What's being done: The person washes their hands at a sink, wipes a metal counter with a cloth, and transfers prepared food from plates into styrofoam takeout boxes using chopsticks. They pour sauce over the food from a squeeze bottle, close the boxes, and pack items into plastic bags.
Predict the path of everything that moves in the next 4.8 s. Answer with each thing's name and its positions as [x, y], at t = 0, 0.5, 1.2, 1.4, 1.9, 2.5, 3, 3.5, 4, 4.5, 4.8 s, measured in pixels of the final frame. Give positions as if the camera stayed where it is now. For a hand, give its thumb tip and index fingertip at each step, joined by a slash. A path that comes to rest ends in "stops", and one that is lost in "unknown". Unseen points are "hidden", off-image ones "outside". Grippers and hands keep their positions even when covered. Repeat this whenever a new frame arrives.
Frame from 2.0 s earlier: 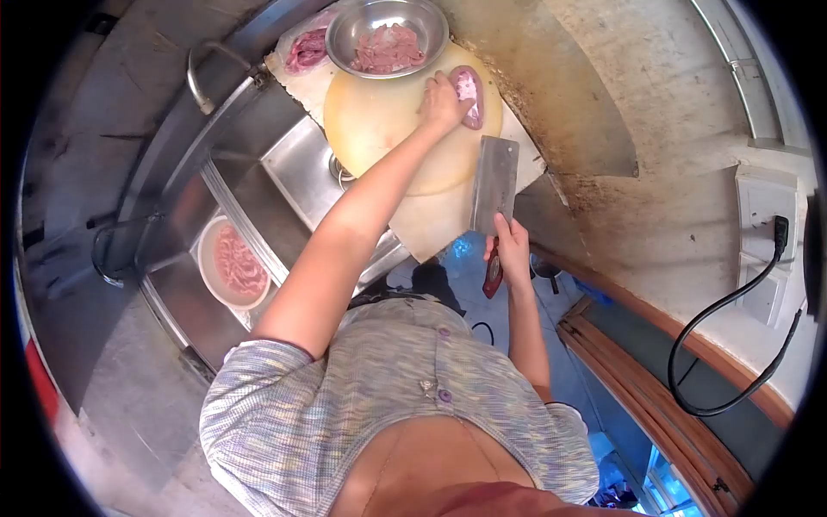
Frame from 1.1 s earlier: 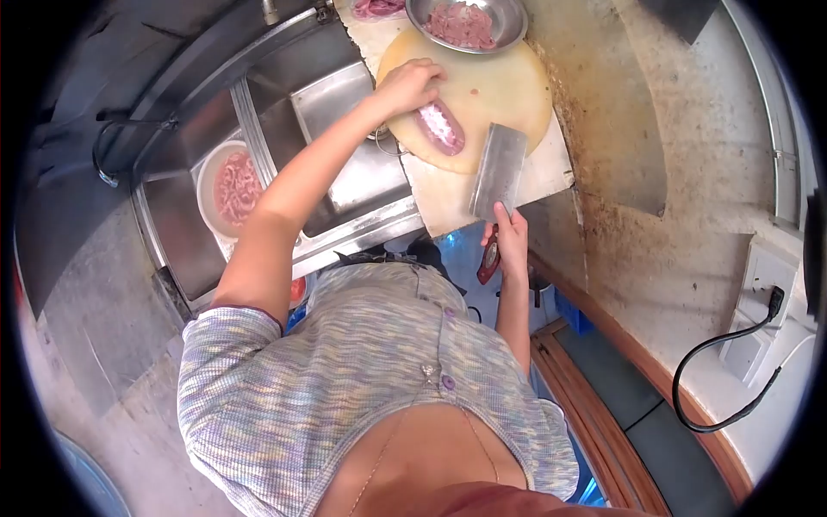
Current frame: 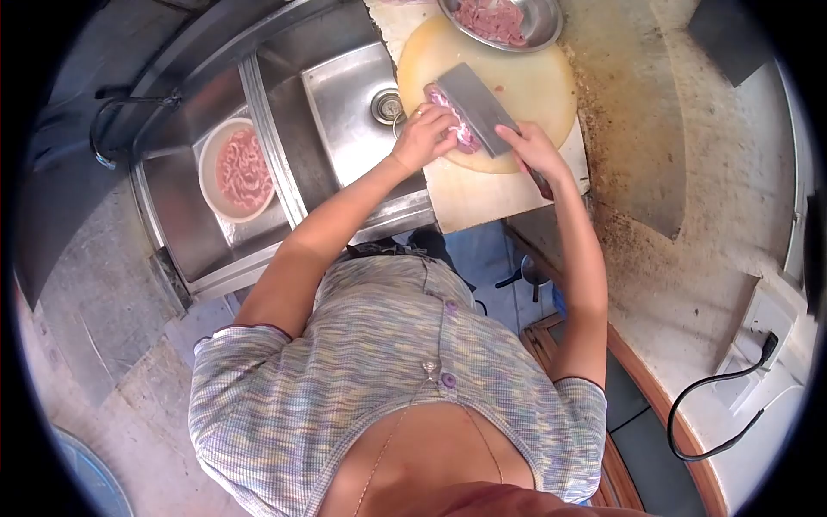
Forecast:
piece of raw meat with white fat: [451, 120] [453, 119] [451, 124] [454, 125] [451, 121] [447, 120] [445, 122] [448, 123] [456, 124] [455, 120] [469, 118]
cleaver with red-brown handle: [479, 114] [487, 128] [474, 119] [490, 148] [485, 144] [470, 122] [466, 122] [448, 157] [485, 183] [508, 189] [529, 197]
left hand: [453, 131]/[456, 124] [453, 131]/[455, 123] [451, 135]/[453, 127] [450, 134]/[453, 126] [450, 133]/[453, 126] [448, 133]/[450, 127] [446, 135]/[447, 128] [432, 128]/[430, 112] [454, 122]/[430, 104] [444, 112]/[438, 110] [458, 103]/[460, 105]
right hand: [500, 129]/[508, 148] [504, 146]/[506, 162] [489, 136]/[495, 156] [500, 167]/[501, 184] [493, 163]/[497, 181] [480, 142]/[487, 166] [473, 138]/[474, 157] [464, 197]/[466, 198] [495, 222]/[497, 225] [508, 226]/[506, 234] [526, 233]/[519, 241]

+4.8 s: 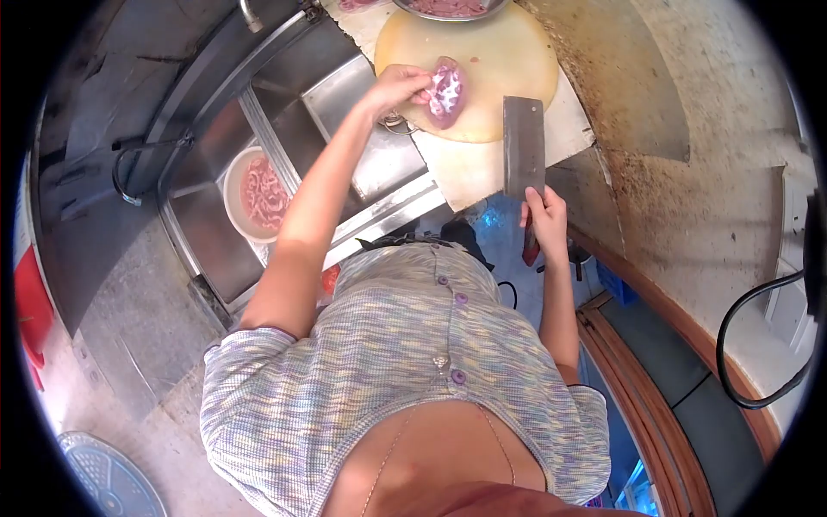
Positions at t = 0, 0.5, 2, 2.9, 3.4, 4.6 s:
cleaver with red-brown handle: [523, 153] [506, 137] [474, 139] [498, 151] [527, 152] [516, 80]
left hand: [431, 80]/[435, 82] [452, 93]/[454, 83] [447, 90]/[448, 87] [428, 90]/[427, 86] [452, 88]/[457, 78] [317, 24]/[312, 37]
right hand: [529, 190]/[524, 200] [514, 162]/[506, 169] [489, 159]/[484, 170] [510, 175]/[501, 181] [536, 180]/[528, 185] [522, 102]/[537, 112]

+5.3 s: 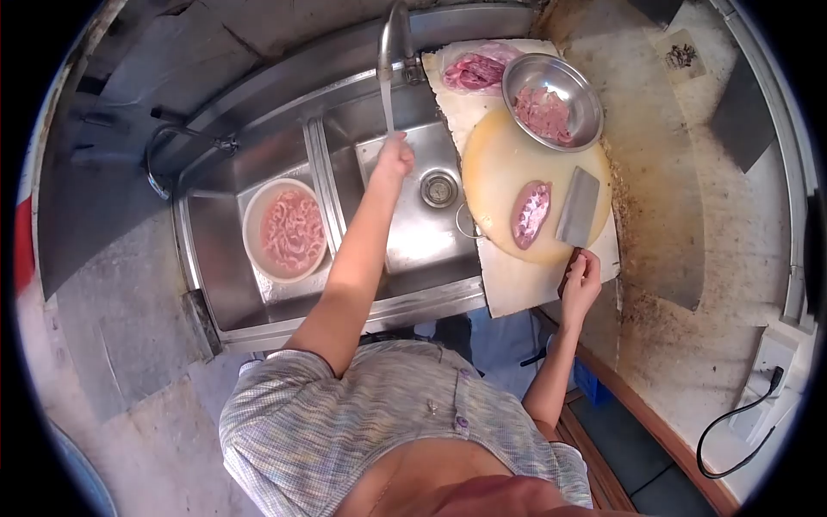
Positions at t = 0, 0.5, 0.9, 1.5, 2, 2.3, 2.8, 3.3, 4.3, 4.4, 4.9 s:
left hand: [402, 130]/[397, 143] [407, 73]/[417, 84] [417, 72]/[413, 77] [509, 304]/[500, 295] [523, 429]/[519, 426] [545, 470]/[544, 467] outside outside outside outside outside
right hand: [582, 258]/[581, 253] [586, 283]/[587, 279] [576, 318]/[580, 312] [509, 503]/[517, 503] outside outside outside outside outside stops

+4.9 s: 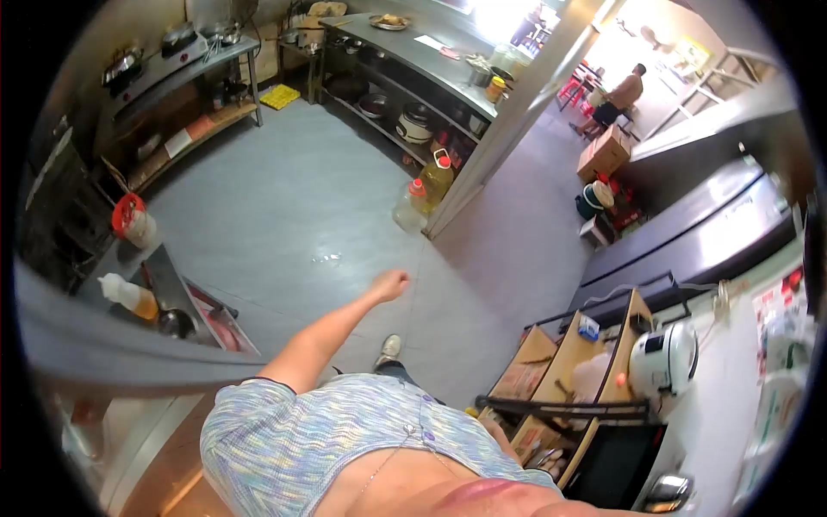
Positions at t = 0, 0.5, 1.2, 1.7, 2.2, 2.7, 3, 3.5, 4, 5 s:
pink cloth: [450, 53] [450, 53] [450, 53] [447, 50] [399, 17] [387, 20] [381, 21] [394, 20] [403, 30] [404, 40]
left hand: [402, 284]/[402, 284] [302, 315]/[301, 321] [349, 96]/[346, 98] [349, 96]/[347, 101] [383, 45]/[380, 47] [386, 34]/[383, 35] [369, 17]/[369, 19] [382, 22]/[383, 23] [411, 32]/[405, 28] [421, 49]/[423, 49]
right hand: [471, 419]/[472, 421] [438, 224]/[441, 225] [435, 54]/[443, 50] [447, 53]/[446, 48] [406, 17]/[402, 17] [393, 19]/[388, 19] [391, 20]/[383, 21] [399, 20]/[395, 20] [406, 28]/[400, 27] [409, 35]/[404, 42]

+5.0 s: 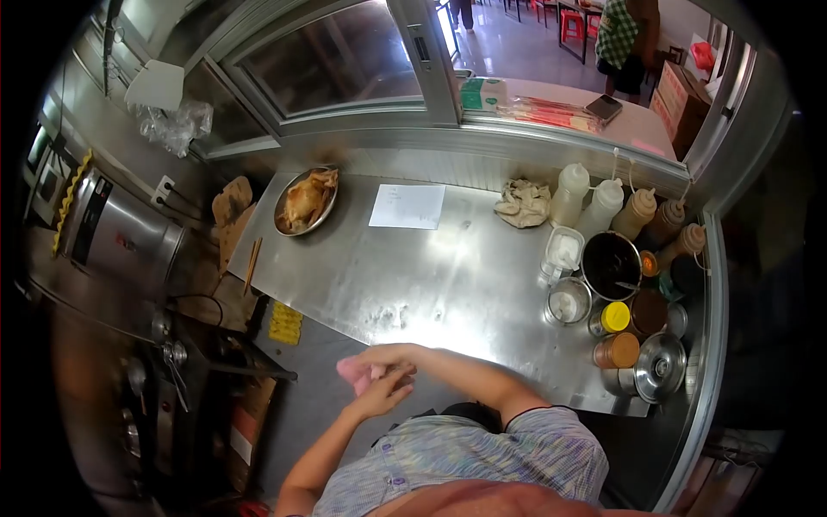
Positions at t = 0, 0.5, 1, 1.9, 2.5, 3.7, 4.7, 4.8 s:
pink cloth: [358, 372] [444, 200] [464, 199] [465, 203] [469, 204] stops
left hand: [409, 388]/[412, 368] [367, 430]/[361, 422] [372, 467]/[369, 464] unknown
right hand: [356, 362]/[363, 377] [440, 214]/[437, 195] [457, 215]/[456, 206] [464, 212]/[464, 198] [445, 221]/[445, 206] [464, 210]/[472, 194] [514, 202]/[518, 196] [513, 203]/[517, 195]

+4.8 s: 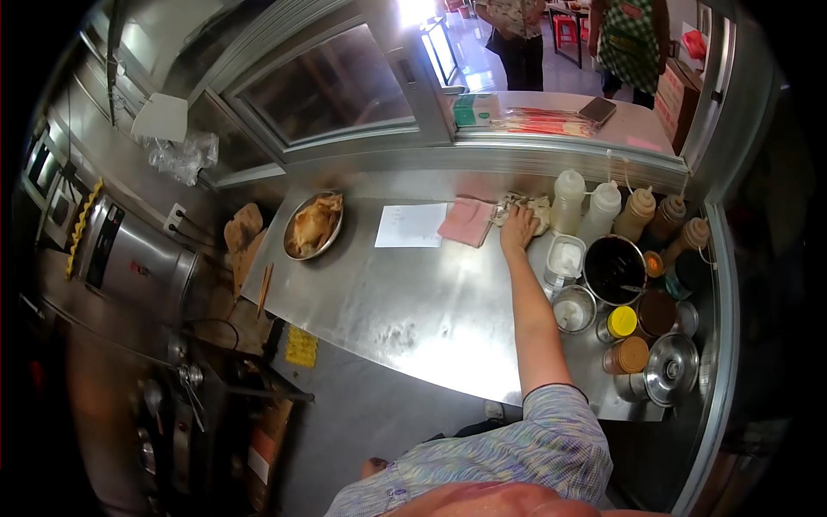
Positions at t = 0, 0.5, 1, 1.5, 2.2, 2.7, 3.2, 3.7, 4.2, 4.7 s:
left hand: [385, 465]/[384, 464] [409, 467]/[411, 468] outside outside outside outside outside outside outside outside
right hand: [513, 215]/[516, 207] [382, 315]/[368, 300] [465, 452]/[465, 447] [357, 457]/[362, 453] outside outside outside outside stops

